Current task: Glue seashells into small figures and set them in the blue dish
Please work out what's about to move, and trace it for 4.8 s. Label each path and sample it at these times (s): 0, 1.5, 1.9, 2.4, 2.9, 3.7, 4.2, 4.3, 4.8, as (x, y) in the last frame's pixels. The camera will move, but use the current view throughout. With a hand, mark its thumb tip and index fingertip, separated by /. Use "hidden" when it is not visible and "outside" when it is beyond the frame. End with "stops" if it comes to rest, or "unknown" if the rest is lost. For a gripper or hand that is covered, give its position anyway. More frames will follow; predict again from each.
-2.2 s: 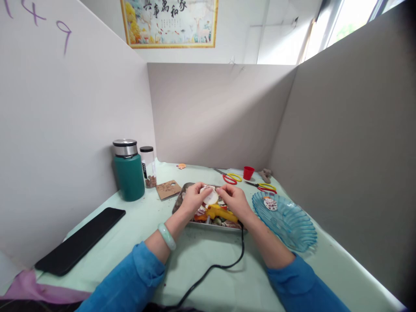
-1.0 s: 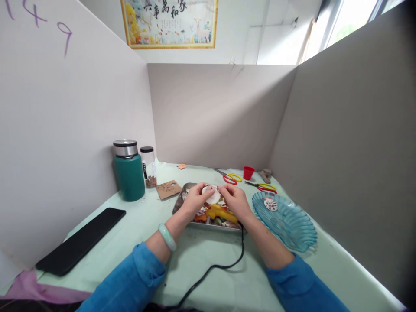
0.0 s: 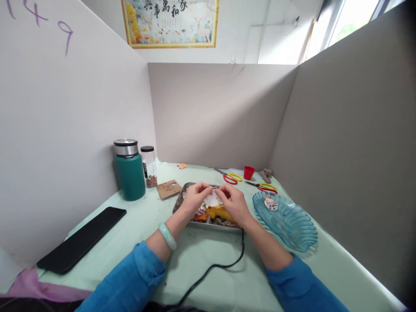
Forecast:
white and pink seashell figure: (213, 196) (218, 188) (216, 191) stops
right hand: (217, 190)/(219, 197) (218, 189)/(218, 188) (218, 190)/(219, 189) (217, 192)/(219, 194) (218, 190)/(218, 191) (217, 191)/(217, 191) (218, 191)/(216, 190) (220, 189)/(217, 190) (222, 187)/(219, 189)

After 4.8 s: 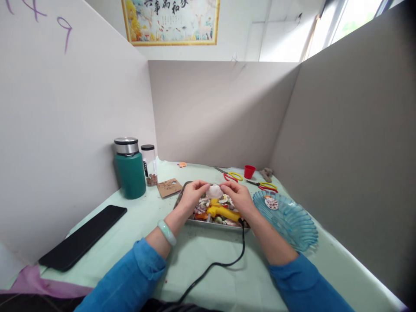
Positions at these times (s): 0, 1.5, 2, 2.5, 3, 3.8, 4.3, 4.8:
left hand: (212, 185)/(210, 188) (211, 184)/(210, 185) (214, 186)/(212, 189) (215, 187)/(212, 191) (210, 184)/(210, 182) (214, 185)/(216, 187) (216, 188)/(218, 188) (216, 188)/(217, 190)

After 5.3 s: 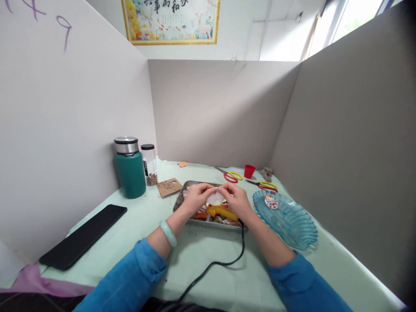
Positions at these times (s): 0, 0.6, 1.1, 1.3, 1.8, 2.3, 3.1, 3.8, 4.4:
white and pink seashell figure: (215, 195) (213, 192) (213, 192) (212, 193) (213, 193) (209, 187) (201, 183) (205, 184) (204, 187)
yellow hot glue gun: (222, 211) (222, 211) (222, 211) (222, 211) (222, 211) (222, 211) (217, 207) (233, 184) (229, 189)
left hand: (216, 190)/(216, 193) (215, 185)/(214, 187) (216, 187)/(214, 191) (216, 187)/(215, 191) (216, 188)/(214, 191) (213, 183)/(213, 187) (205, 178)/(204, 181) (209, 184)/(208, 185) (207, 180)/(207, 185)
right hand: (220, 188)/(220, 194) (219, 188)/(221, 193) (220, 188)/(221, 194) (220, 188)/(221, 194) (220, 188)/(222, 196) (219, 192)/(221, 195) (218, 217)/(218, 205) (229, 191)/(224, 191) (222, 196)/(226, 204)

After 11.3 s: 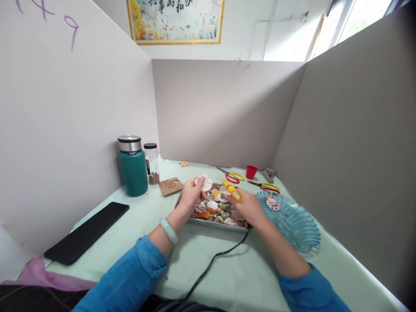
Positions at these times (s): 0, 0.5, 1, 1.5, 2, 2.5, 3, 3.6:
white and pink seashell figure: (204, 183) (209, 186) (215, 192) (219, 193) stops
yellow hot glue gun: (233, 192) (220, 206) (224, 209) stops
left hand: (205, 178)/(204, 186) (210, 181)/(209, 188) (219, 188)/(219, 192) (220, 188)/(221, 190) (220, 190)/(219, 196) stops
right hand: (226, 195)/(232, 197) (222, 210)/(224, 199) (224, 194)/(223, 195) (230, 190)/(228, 192) (227, 188)/(228, 192) (227, 190)/(228, 192) (227, 190)/(228, 193) (228, 189)/(230, 197)

